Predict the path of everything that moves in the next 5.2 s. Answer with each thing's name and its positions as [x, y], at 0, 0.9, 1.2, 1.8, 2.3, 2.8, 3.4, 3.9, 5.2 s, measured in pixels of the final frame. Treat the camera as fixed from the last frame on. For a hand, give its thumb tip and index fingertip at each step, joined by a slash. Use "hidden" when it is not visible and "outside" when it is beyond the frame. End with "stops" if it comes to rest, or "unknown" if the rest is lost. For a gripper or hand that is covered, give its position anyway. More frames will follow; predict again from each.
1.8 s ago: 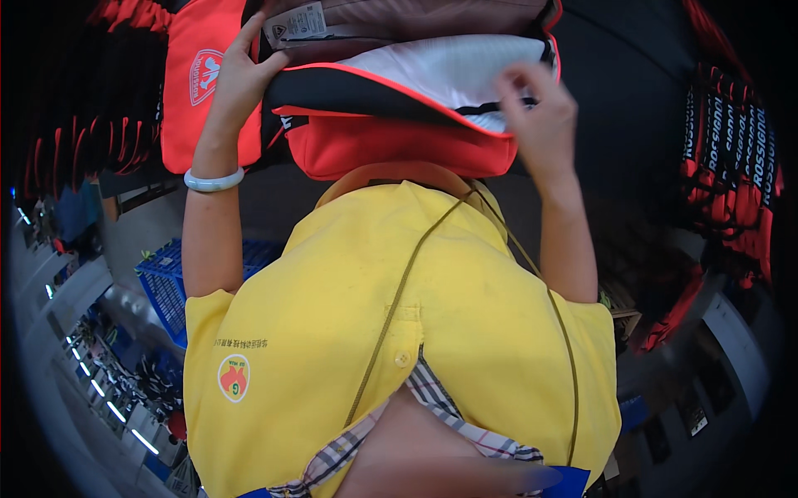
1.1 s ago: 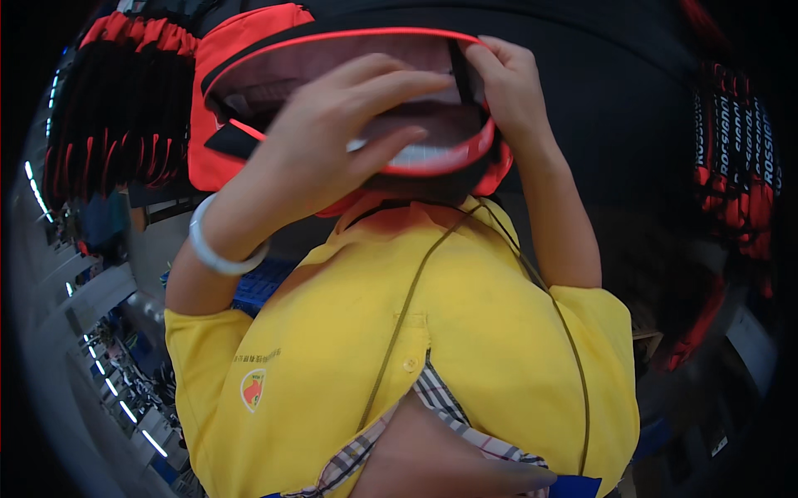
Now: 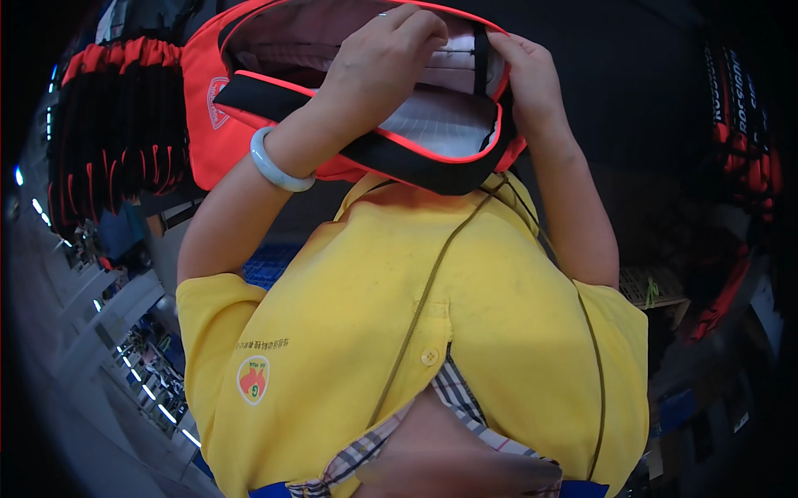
red and black bag with pale lining: [368, 93] [367, 109] [368, 104] [373, 95] [399, 88] [412, 83] [423, 76] [423, 72] [416, 88]
black thread snips: hidden hidden hidden hidden hidden [598, 138] [537, 41] [539, 19] [556, 61]
left hand: [445, 49]/[446, 40] [454, 60]/[452, 55] [457, 55]/[458, 40] [468, 34]/[464, 30] [506, 31]/[508, 25] [517, 21]/[519, 16] [520, 16]/[520, 9] outside [499, 41]/outside
right hand: [491, 31]/[473, 38] [498, 45]/[477, 51] [498, 41]/[478, 45] [534, 89]/[541, 67] [518, 198]/[532, 192] [593, 146]/[594, 132] [544, 43]/[551, 43] [508, 10]/[513, 18] [509, 58]/[503, 51]

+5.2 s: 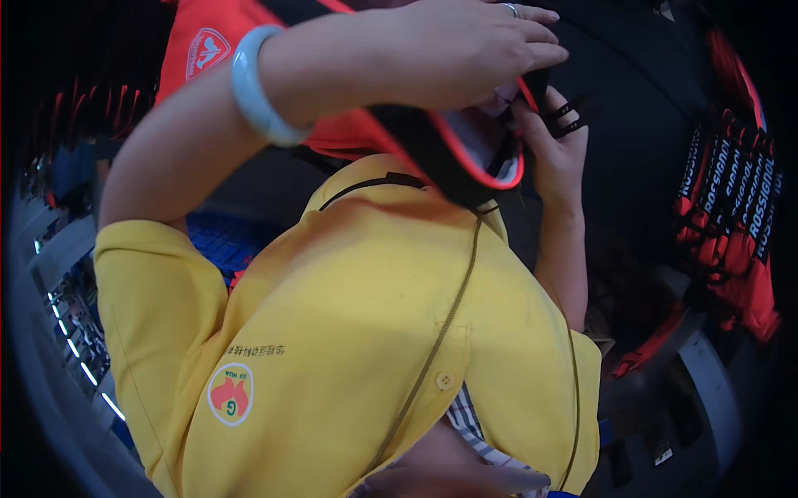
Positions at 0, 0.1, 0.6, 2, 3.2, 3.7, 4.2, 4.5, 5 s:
red and black bag with pale lining: [418, 106] [411, 114] [369, 121] stops
black thread snips: [561, 120] [564, 130] [478, 166] [488, 155] [521, 140] [499, 120] [510, 140] [492, 139] [516, 134]
left hand: [528, 95]/[573, 56] [506, 107]/[522, 66] [473, 84]/[476, 80] [456, 85]/[474, 87] [458, 76]/[479, 83] [465, 86]/[484, 90] [456, 77]/[484, 95] [455, 80]/[474, 94] [457, 86]/[472, 102]
right hand: [516, 102]/[513, 93] [513, 116]/[505, 106] [452, 154]/[430, 156] [473, 158]/[496, 148] [490, 127]/[509, 110] [498, 118]/[503, 101] [501, 138]/[523, 137] [472, 140]/[501, 143] [504, 124]/[521, 134]

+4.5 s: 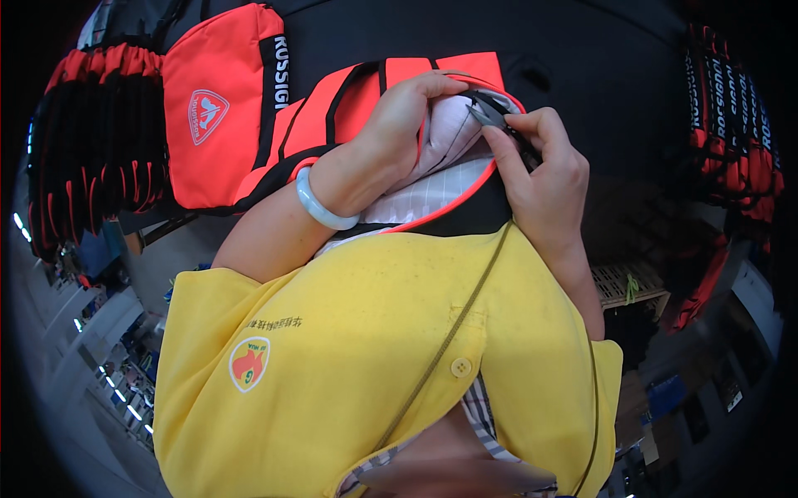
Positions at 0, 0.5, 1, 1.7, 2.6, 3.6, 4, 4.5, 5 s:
red and black bag with pale lining: [389, 144] [387, 144] [393, 131] [386, 139] [386, 128] stops
black thread snips: [506, 127] [526, 115] [533, 78] [502, 110] [487, 99] [489, 125] stops
left hand: [454, 80]/[476, 88] [457, 84]/[475, 95] [467, 81]/[480, 85] [457, 86]/[475, 91] [436, 65]/[451, 56] [439, 71]/[453, 63] stops
right hand: [488, 132]/[515, 128] [512, 109]/[531, 113] [511, 70]/[520, 67] [487, 117]/[481, 96] [471, 109]/[493, 100] [476, 126]/[497, 122] [470, 130]/[492, 125] stops

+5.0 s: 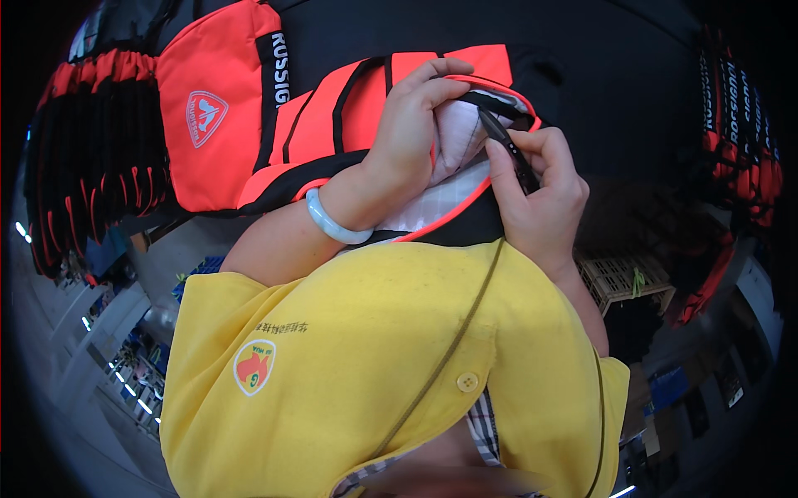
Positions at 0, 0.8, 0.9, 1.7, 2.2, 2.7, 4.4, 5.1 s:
black thread snips: [506, 144] [505, 150] [505, 150] [509, 156] [511, 159] [511, 159] [500, 147] [575, 142]
right hand: [491, 147]/[513, 145] [491, 153]/[512, 150] [491, 154]/[512, 151] [494, 160]/[516, 155] [494, 161]/[516, 157] [495, 161]/[518, 157] [497, 147]/[483, 154] [581, 126]/[561, 117]

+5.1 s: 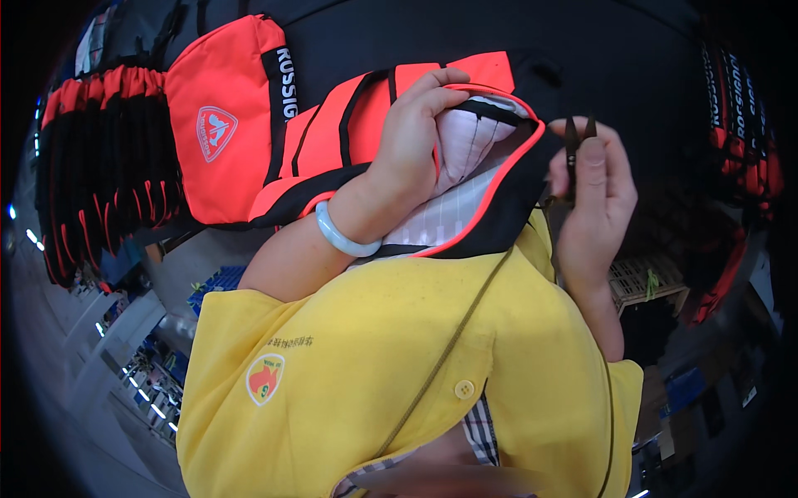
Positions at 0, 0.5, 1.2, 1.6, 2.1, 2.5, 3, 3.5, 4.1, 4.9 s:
red and black bag with pale lining: [399, 157] [399, 161] [399, 160] [400, 159] [398, 160] [401, 161] [400, 161] [400, 162] [399, 156] [399, 177]
black thread snips: [577, 152] [509, 143] [561, 120] [532, 133] [526, 132] [565, 103] [522, 134] [519, 136] [598, 133] [497, 204]
left hand: [452, 89]/[463, 75] [454, 91]/[472, 86] [462, 89]/[480, 83] [462, 87]/[480, 82] [462, 88]/[480, 82] [464, 89]/[483, 86] [464, 89]/[482, 86] [462, 90]/[482, 90] [464, 91]/[477, 77] [461, 118]/[469, 102]
right hand: [583, 136]/[562, 127] [495, 150]/[522, 136] [529, 111]/[552, 105] [516, 136]/[539, 119] [514, 135]/[540, 124] [525, 114]/[549, 94] [506, 138]/[534, 131] [504, 139]/[529, 132] [597, 113]/[582, 101] [489, 180]/[467, 205]

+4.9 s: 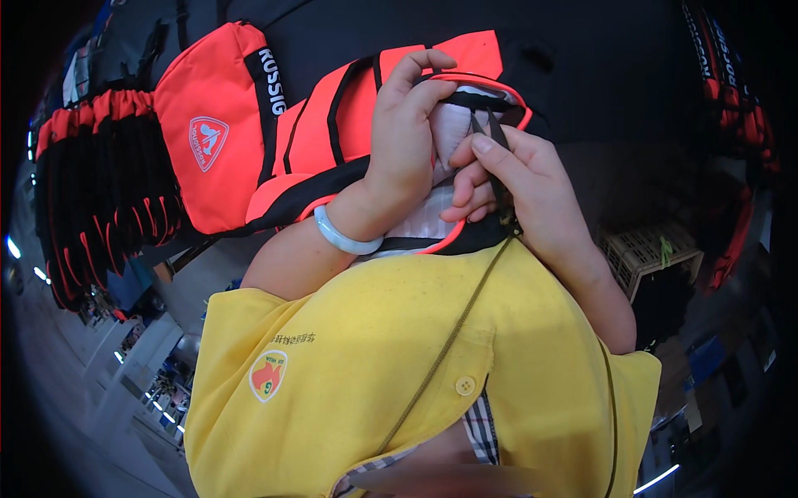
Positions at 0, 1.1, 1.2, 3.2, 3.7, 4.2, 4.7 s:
black thread snips: [495, 159] [537, 155] [546, 154] [488, 78] [496, 74] [527, 71] [499, 77]
left hand: [445, 79]/[451, 63] [438, 86]/[446, 68] [435, 85]/[446, 67] [438, 58]/[456, 52] [440, 57]/[460, 54] [442, 55]/[462, 55] [455, 59]/[473, 60]
right hand: [482, 136]/[463, 165] [534, 123]/[495, 133] [547, 118]/[505, 121] [479, 87]/[496, 70] [481, 85]/[493, 66] [492, 80]/[486, 53] [485, 72]/[478, 55]

